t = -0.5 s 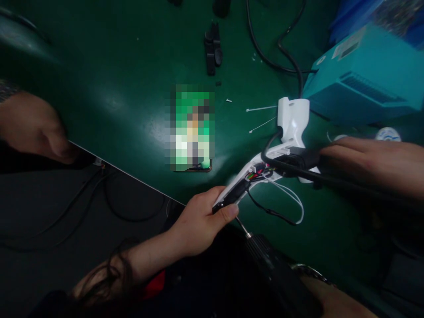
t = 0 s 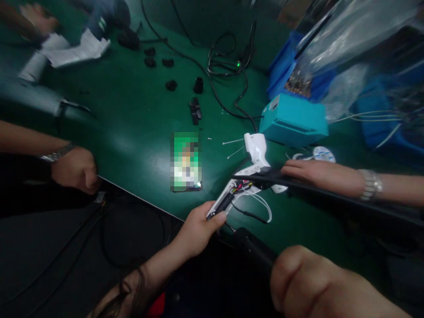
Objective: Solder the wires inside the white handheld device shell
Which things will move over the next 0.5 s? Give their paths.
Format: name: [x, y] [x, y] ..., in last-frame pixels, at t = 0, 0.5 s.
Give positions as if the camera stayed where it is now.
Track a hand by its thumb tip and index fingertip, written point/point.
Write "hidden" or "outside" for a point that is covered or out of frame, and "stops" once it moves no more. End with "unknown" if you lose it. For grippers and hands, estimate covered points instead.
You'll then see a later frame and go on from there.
black electric screwdriver: [262, 255] outside
left hand: [228, 213]/[224, 217] [229, 213]/[217, 211]
right hand: [287, 182]/[290, 175] outside/[318, 247]

